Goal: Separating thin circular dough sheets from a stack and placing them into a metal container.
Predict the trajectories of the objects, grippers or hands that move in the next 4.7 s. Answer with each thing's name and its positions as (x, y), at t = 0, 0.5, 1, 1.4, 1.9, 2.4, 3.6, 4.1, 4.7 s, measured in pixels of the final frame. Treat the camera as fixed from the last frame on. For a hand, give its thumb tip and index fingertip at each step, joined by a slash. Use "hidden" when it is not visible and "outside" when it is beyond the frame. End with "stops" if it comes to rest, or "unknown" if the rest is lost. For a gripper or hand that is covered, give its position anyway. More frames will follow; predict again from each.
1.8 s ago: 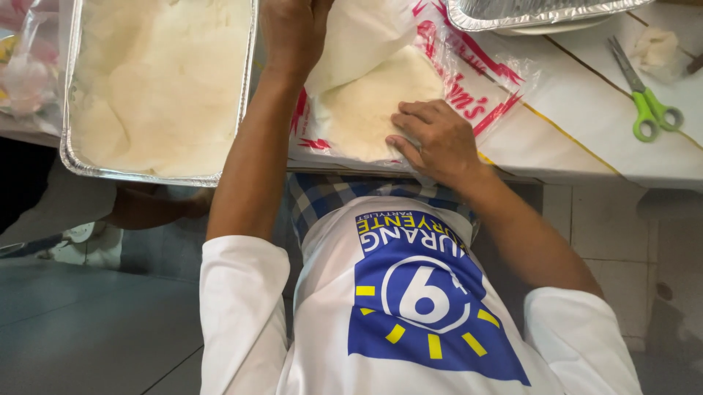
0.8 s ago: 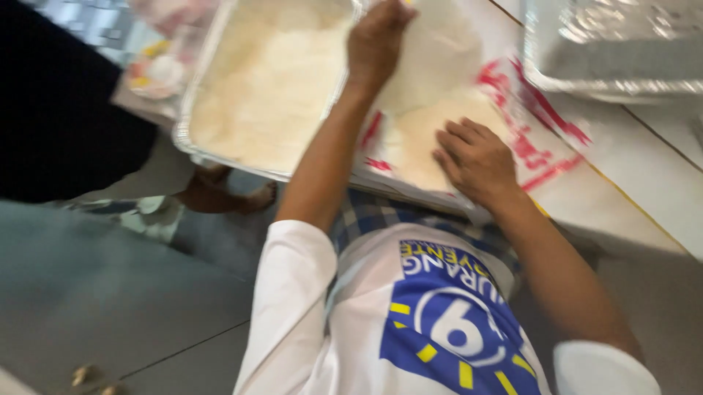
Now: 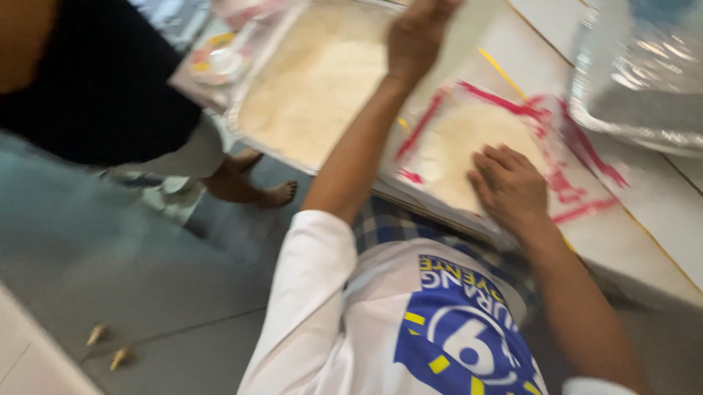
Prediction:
thin round dough sheet: (453, 46) (481, 133) (490, 145) (486, 148) (483, 149) (477, 158) stops
left hand: (455, 7)/(443, 19) (489, 112)/(474, 122) (490, 192)/(498, 174) (476, 201)/(483, 189) (473, 205)/(478, 200) (456, 216)/(458, 214) (441, 203)/(440, 203) (438, 203)/(439, 204) (439, 208)/(435, 207)
right hand: (472, 171)/(475, 158) (486, 178)/(481, 163) (518, 193)/(508, 181) (498, 198)/(511, 182) (498, 197)/(509, 187) (493, 212)/(507, 205) (463, 205)/(467, 198) (466, 198)/(469, 198) (444, 202)/(444, 205)

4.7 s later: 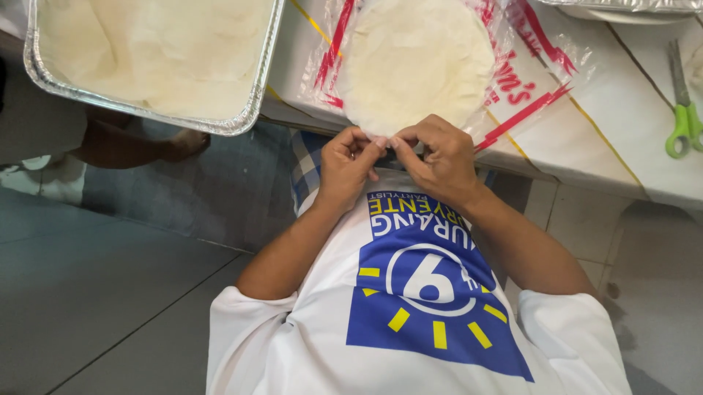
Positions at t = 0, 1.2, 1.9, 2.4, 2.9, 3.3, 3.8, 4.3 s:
left hand: (385, 142)/(380, 140) (387, 122)/(373, 100) (394, 110)/(385, 82) (397, 83)/(395, 91) (399, 93)/(397, 103) (397, 98)/(388, 100) (384, 104)/(381, 115) (365, 121)/(361, 126)
right hand: (392, 138)/(393, 141) (396, 120)/(401, 107) (405, 96)/(412, 96) (416, 87)/(421, 96) (423, 79)/(423, 91) (417, 90)/(420, 101) (401, 113)/(405, 115) (378, 126)/(384, 126)

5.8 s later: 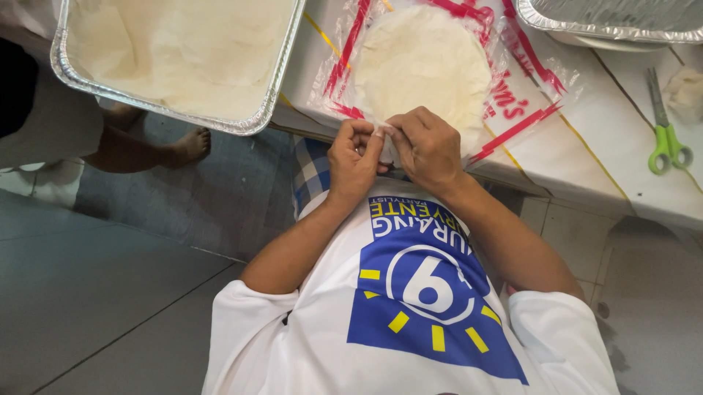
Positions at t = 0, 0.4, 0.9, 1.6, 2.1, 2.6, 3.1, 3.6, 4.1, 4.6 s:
thin round dough sheet: (422, 79) (423, 78) (423, 80) (420, 80) (426, 79) (442, 79) (444, 74) (450, 78) stops
left hand: (379, 131)/(375, 132) (374, 129)/(372, 129) (366, 126)/(371, 131) (376, 123)/(376, 126) (402, 120)/(384, 79) (426, 101)/(420, 107) (445, 106)/(437, 90) (438, 84)/(427, 92) (440, 85)/(430, 94) (453, 74)/(435, 86)
right hand: (388, 124)/(388, 125) (384, 125)/(387, 129) (392, 119)/(393, 124) (397, 127)/(401, 117) (413, 124)/(421, 115) (469, 109)/(504, 87) (449, 104)/(476, 76) (448, 104)/(483, 71) (461, 84)/(463, 93) (467, 73)/(464, 87)

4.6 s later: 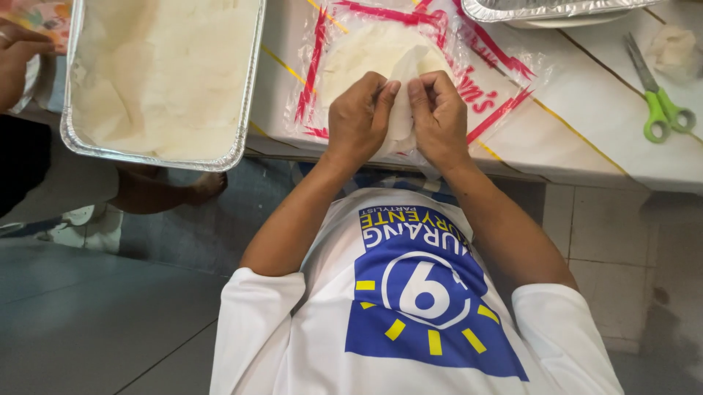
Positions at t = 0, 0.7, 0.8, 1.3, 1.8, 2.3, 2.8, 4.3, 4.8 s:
left hand: (394, 86)/(383, 99) (382, 74)/(376, 93) (384, 72)/(377, 91) (386, 71)/(380, 87) (387, 83)/(379, 94) (379, 70)/(371, 89) (372, 69)/(363, 89) (375, 68)/(375, 76) (369, 66)/(370, 85)
right hand: (410, 82)/(412, 95) (416, 74)/(415, 90) (413, 76)/(411, 90) (396, 98)/(408, 106) (398, 89)/(408, 87) (396, 78)/(399, 86) (410, 72)/(410, 85) (407, 67)/(411, 78) (406, 63)/(407, 78)

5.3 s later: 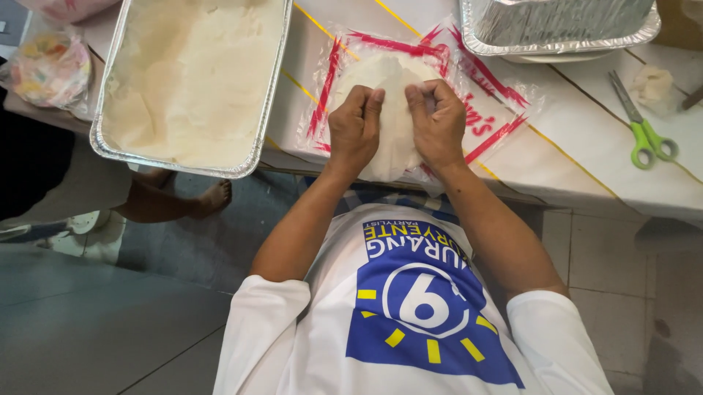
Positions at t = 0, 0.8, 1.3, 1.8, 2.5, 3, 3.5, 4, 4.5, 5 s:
left hand: (377, 91)/(378, 108) (385, 90)/(383, 101) (389, 93)/(386, 105) (377, 90)/(375, 104) (395, 93)/(392, 99) (376, 91)/(376, 101) (391, 90)/(380, 106) (389, 96)/(383, 111) (379, 95)/(379, 107) (391, 94)/(384, 99)

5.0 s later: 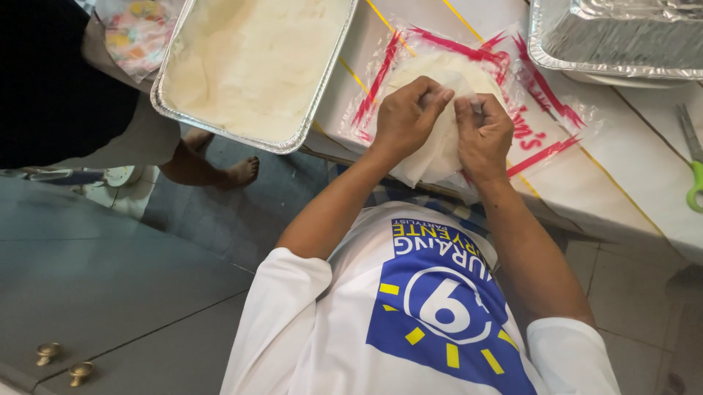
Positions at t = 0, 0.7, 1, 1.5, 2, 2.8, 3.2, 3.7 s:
left hand: (449, 94)/(439, 98) (442, 91)/(438, 103) (447, 92)/(438, 104) (440, 91)/(435, 102) (451, 98)/(441, 108) (442, 103)/(430, 114) (431, 96)/(414, 113) (426, 93)/(411, 108)
right hand: (461, 95)/(462, 107) (471, 95)/(466, 111) (456, 99)/(456, 107) (466, 98)/(465, 106) (465, 93)/(464, 107) (476, 92)/(472, 104) (458, 101)/(463, 106) (461, 98)/(467, 105)

